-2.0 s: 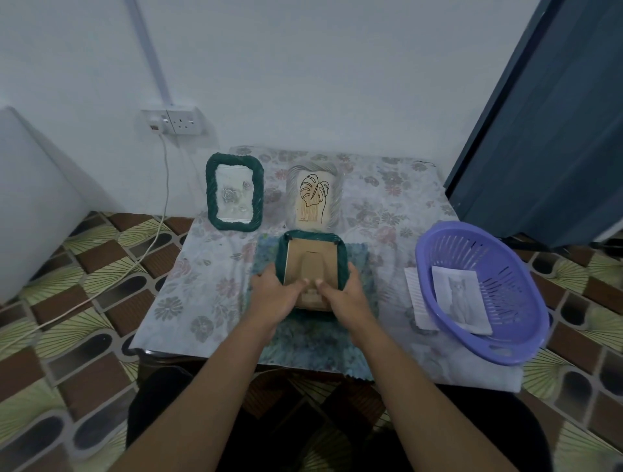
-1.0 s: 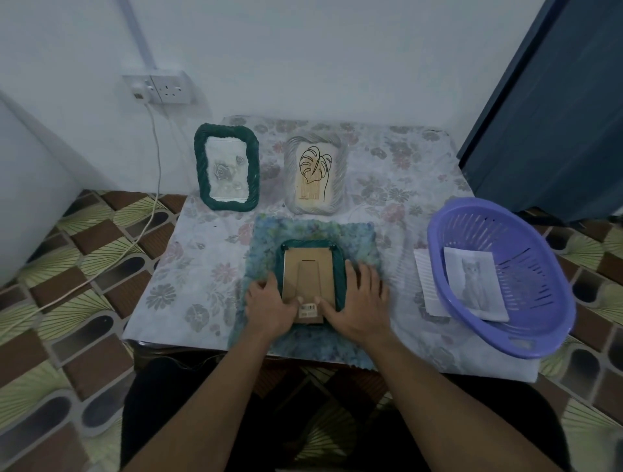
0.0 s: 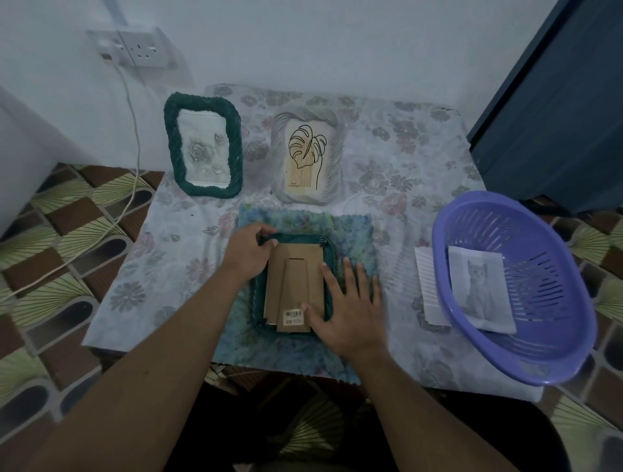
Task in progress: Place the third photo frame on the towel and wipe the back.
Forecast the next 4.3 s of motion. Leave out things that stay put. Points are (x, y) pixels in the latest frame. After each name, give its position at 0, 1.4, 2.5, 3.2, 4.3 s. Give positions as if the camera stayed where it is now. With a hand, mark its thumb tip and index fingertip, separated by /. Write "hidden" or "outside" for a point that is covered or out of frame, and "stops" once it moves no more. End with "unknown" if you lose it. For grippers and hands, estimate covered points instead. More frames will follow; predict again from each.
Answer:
left hand: (273, 238)/(273, 230) (285, 292)/(249, 254) (284, 290)/(251, 252) (284, 290)/(251, 253) (271, 325)/(270, 300)
right hand: (306, 303)/(326, 259) (305, 304)/(326, 260) (325, 240)/(327, 241) (325, 251)/(330, 237) (309, 304)/(313, 268)

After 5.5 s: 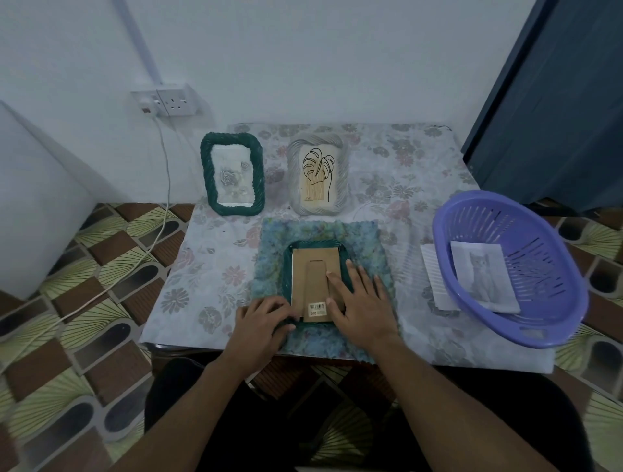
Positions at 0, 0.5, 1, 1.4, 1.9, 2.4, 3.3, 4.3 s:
brown cardboard frame backing: (315, 283) (315, 283) (315, 283) (315, 283) (315, 283) (315, 283) (315, 283) (307, 266)
left hand: (293, 322)/(297, 318) (300, 296)/(294, 279) (310, 292)/(296, 262) (308, 292)/(295, 262) (308, 291)/(294, 262) (308, 291)/(295, 261) (303, 288)/(289, 263) (292, 273)/(288, 262)
right hand: (330, 297)/(332, 267) (329, 298)/(331, 267) (335, 301)/(337, 265) (335, 304)/(352, 262) (339, 304)/(339, 265) (350, 301)/(337, 265) (346, 284)/(336, 271) (322, 258)/(317, 274)

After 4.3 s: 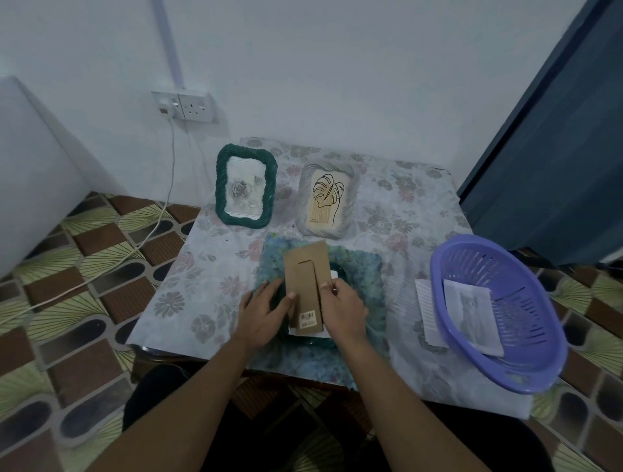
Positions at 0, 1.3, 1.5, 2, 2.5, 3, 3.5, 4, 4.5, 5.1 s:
brown cardboard frame backing: (309, 286) (232, 298) stops
white paper insert: (313, 311) (313, 311) (313, 311) (319, 303) (328, 303) (367, 288) (417, 304) (440, 323) (441, 327) (435, 322)
left hand: (294, 291)/(289, 280) (227, 301)/(226, 295) (275, 293)/(271, 298) (313, 313)/(289, 300) (305, 309)/(303, 301) (338, 285)/(336, 282) (386, 293)/(384, 299) (423, 317)/(429, 318) (417, 319)/(424, 314) (442, 298)/(431, 290)
right hand: (325, 281)/(318, 295) (251, 300)/(257, 284) (292, 288)/(288, 278) (330, 318)/(339, 292) (330, 321)/(339, 298) (403, 294)/(394, 273) (440, 305)/(444, 319) (442, 298)/(466, 315) (435, 298)/(440, 312) (454, 324)/(467, 313)

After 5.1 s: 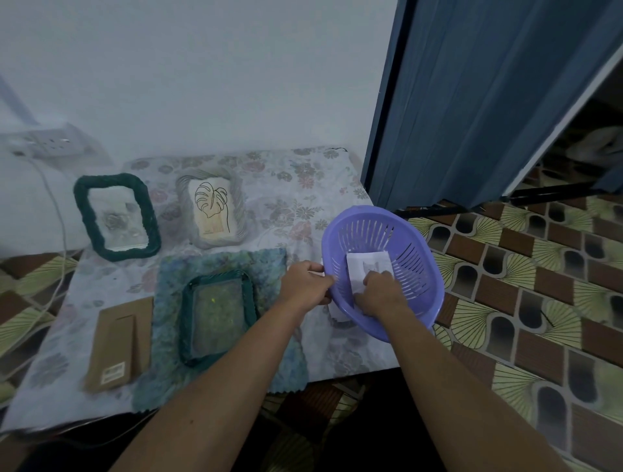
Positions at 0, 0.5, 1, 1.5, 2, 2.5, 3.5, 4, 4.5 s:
cat photo print: (372, 277) (370, 277) (355, 245) (241, 241) (203, 305) (213, 315) (212, 317) (207, 318) (207, 318)
left hand: (333, 276)/(324, 271) (334, 277)/(325, 274) (325, 268)/(321, 274) (249, 270)/(255, 272) (190, 320)/(183, 315) (197, 327)/(185, 321) (197, 328)/(189, 320) (181, 323)/(173, 315) (118, 351)/(84, 353)
right hand: (356, 295)/(369, 280) (358, 292)/(369, 286) (361, 263)/(365, 271) (253, 263)/(262, 270) (216, 309)/(226, 320) (228, 324)/(248, 306) (232, 326)/(245, 306) (194, 321)/(199, 308) (116, 362)/(141, 329)

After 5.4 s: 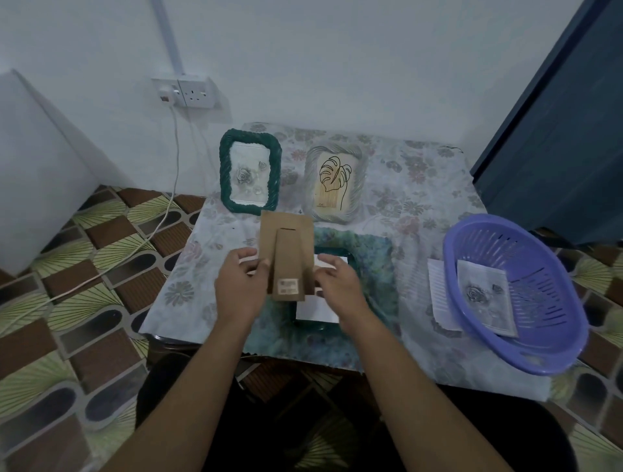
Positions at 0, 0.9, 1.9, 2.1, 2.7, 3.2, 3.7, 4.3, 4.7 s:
brown cardboard frame backing: (287, 255) (326, 286) stops
left hand: (263, 257)/(256, 251) (308, 285)/(299, 285) (307, 289)/(304, 288) (307, 289)/(300, 286) (309, 280)/(303, 276) (311, 279)/(304, 278) (300, 261)/(297, 257) (303, 258)/(304, 253) (302, 260)/(304, 254)
right hand: (315, 268)/(313, 261) (348, 287)/(347, 290) (352, 287)/(349, 294) (351, 290)/(352, 284) (344, 288)/(348, 281) (329, 286)/(329, 263) stops

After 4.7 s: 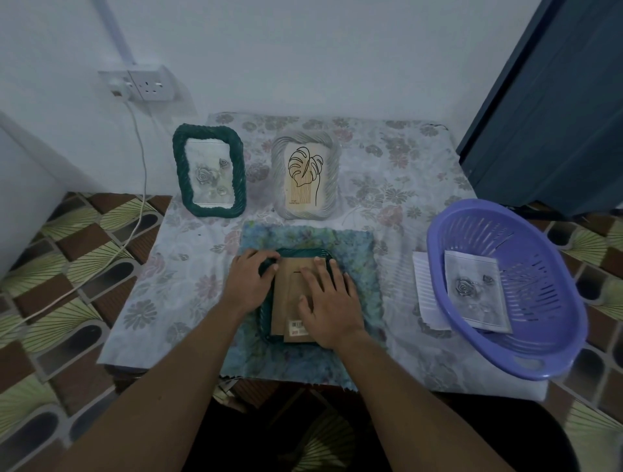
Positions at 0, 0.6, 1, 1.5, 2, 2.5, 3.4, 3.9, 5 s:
left hand: (275, 265)/(278, 258) (271, 268)/(276, 252) (272, 270)/(276, 252) (286, 313)/(279, 276) (287, 312)/(278, 278) (288, 313)/(278, 276) (288, 311)/(278, 274) (286, 313)/(278, 276) (296, 321)/(279, 276)
right hand: (304, 296)/(305, 266) (304, 297)/(304, 267) (304, 296)/(304, 267) (304, 296)/(305, 266) (303, 293)/(304, 266) (324, 267)/(329, 253) (314, 272)/(331, 257) (325, 263)/(325, 250) (335, 261)/(333, 258)

